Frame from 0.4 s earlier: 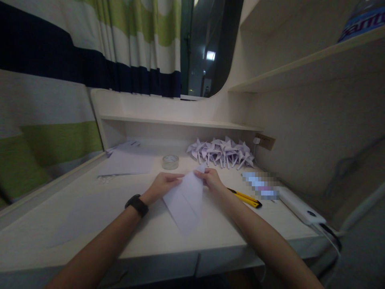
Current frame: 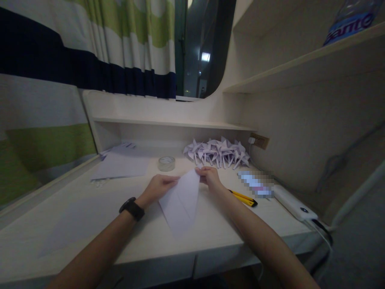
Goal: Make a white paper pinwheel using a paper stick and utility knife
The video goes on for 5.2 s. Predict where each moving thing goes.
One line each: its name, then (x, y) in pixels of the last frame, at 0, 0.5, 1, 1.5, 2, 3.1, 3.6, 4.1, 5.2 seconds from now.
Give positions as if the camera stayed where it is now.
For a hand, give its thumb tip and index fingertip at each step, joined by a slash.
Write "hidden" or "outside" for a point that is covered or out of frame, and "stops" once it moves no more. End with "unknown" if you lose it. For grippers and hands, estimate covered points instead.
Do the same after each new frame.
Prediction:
folded white paper sheet: (181, 203) (183, 204) (183, 187) (176, 174) (178, 171) (182, 186) (183, 189) (175, 208) (178, 203)
left hand: (178, 182)/(182, 179) (180, 186)/(184, 181) (175, 177)/(176, 177) (171, 171)/(170, 176) (171, 172)/(171, 173) (170, 162)/(171, 145) (194, 169)/(183, 177) (186, 177)/(181, 188) (186, 178)/(185, 186)
right hand: (195, 169)/(200, 173) (199, 167)/(203, 171) (188, 178)/(194, 182) (188, 179)/(192, 181) (195, 171)/(196, 167) (193, 182)/(192, 180) (199, 161)/(196, 164) (187, 175)/(186, 177) (185, 174)/(185, 175)

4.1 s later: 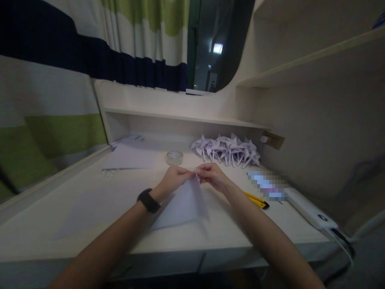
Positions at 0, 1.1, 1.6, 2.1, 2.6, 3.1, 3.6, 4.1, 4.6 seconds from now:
folded white paper sheet: (183, 204) (187, 200) (191, 186) (193, 178) (194, 181) (187, 188) (187, 192) (186, 188) (184, 187)
left hand: (195, 173)/(190, 184) (196, 174)/(194, 183) (197, 173)/(194, 176) (194, 171)/(196, 169) (196, 173)/(195, 174) (194, 174)/(193, 174) (196, 178)/(194, 178) (192, 175)/(191, 174) (190, 173)/(189, 172)
right hand: (197, 172)/(196, 174) (195, 171)/(195, 171) (199, 161)/(201, 165) (199, 166)/(199, 170) (205, 160)/(203, 171) (194, 168)/(195, 173) (196, 167)/(197, 170) (192, 169)/(195, 176) (190, 173)/(194, 179)

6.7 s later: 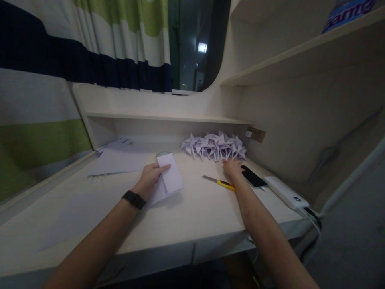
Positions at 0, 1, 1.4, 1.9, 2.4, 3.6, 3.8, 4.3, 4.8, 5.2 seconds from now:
folded white paper sheet: (168, 179) (167, 182) (165, 182) (166, 183) (168, 185) (174, 192) (175, 194) (173, 204) (169, 207) (169, 204)
left hand: (172, 167)/(171, 167) (172, 170)/(170, 171) (170, 170)/(166, 172) (170, 170)/(167, 172) (174, 171)/(172, 173) (181, 180)/(179, 179) (182, 179)/(179, 178) (177, 172)/(176, 176) (174, 175)/(171, 178) (174, 174)/(170, 177)
right hand: (225, 160)/(228, 160) (173, 179)/(177, 184) (173, 185)/(178, 186) (175, 190)/(179, 192) (176, 184)/(179, 183) (182, 171)/(184, 171) (181, 171)/(183, 172) (176, 178)/(178, 180) (174, 180)/(175, 180) (175, 182)/(175, 182)

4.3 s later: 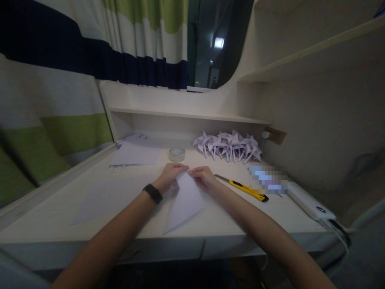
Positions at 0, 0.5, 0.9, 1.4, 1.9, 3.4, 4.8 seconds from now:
folded white paper sheet: (185, 199) (181, 201) (181, 199) (174, 184) (173, 179) (193, 192) (196, 192)
left hand: (191, 169)/(188, 172) (187, 171)/(184, 173) (187, 169)/(183, 172) (174, 159)/(170, 161) (170, 155)/(166, 160) (191, 180)/(188, 184) (193, 177)/(187, 183)
right hand: (189, 174)/(190, 176) (187, 175)/(187, 176) (188, 177)/(188, 178) (187, 179)/(187, 180) (197, 176)/(196, 176) (194, 181)/(194, 179) (197, 181)/(197, 179)

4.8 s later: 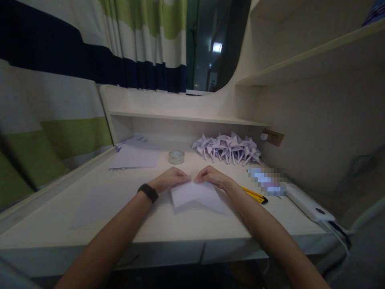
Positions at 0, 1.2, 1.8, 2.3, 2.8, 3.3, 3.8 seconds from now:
folded white paper sheet: (196, 194) (195, 195) (195, 194) (205, 188) (199, 185) (199, 195) (187, 176)
left hand: (192, 180)/(187, 186) (188, 182)/(186, 185) (190, 182)/(187, 186) (187, 180)/(186, 185) (188, 172)/(187, 177) (191, 181)/(188, 185) (179, 169)/(178, 172)
right hand: (197, 183)/(197, 182) (205, 183)/(203, 184) (196, 181)/(197, 183) (205, 177)/(204, 178) (202, 176)/(203, 177) (199, 182)/(198, 184) (212, 170)/(210, 171)

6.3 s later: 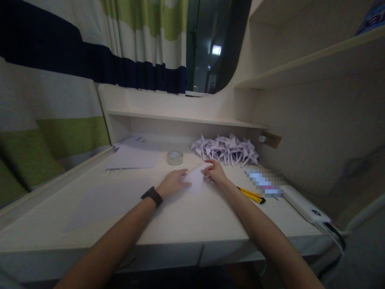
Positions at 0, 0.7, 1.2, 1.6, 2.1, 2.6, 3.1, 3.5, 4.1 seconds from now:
folded white paper sheet: (196, 177) (195, 181) (196, 198) (196, 199) (195, 183) (199, 192) (196, 193) (196, 194) (195, 196)
yellow and black utility knife: (250, 195) (236, 187) (218, 186) (215, 189) (211, 193) (210, 193) (209, 194) (207, 196) (206, 199)
left hand: (190, 184)/(188, 171) (187, 179)/(187, 178) (184, 202)/(186, 195) (185, 200)/(187, 195) (189, 182)/(184, 184) (197, 188)/(208, 179) (200, 194)/(205, 187) (200, 195)/(204, 188) (199, 194)/(201, 186)
right hand: (202, 172)/(205, 163) (231, 188)/(230, 186) (216, 187)/(213, 187) (213, 192)/(210, 192) (209, 195)/(210, 198) (208, 196)/(204, 195) (208, 196)/(207, 195) (206, 197)/(203, 193) (205, 201)/(203, 197)

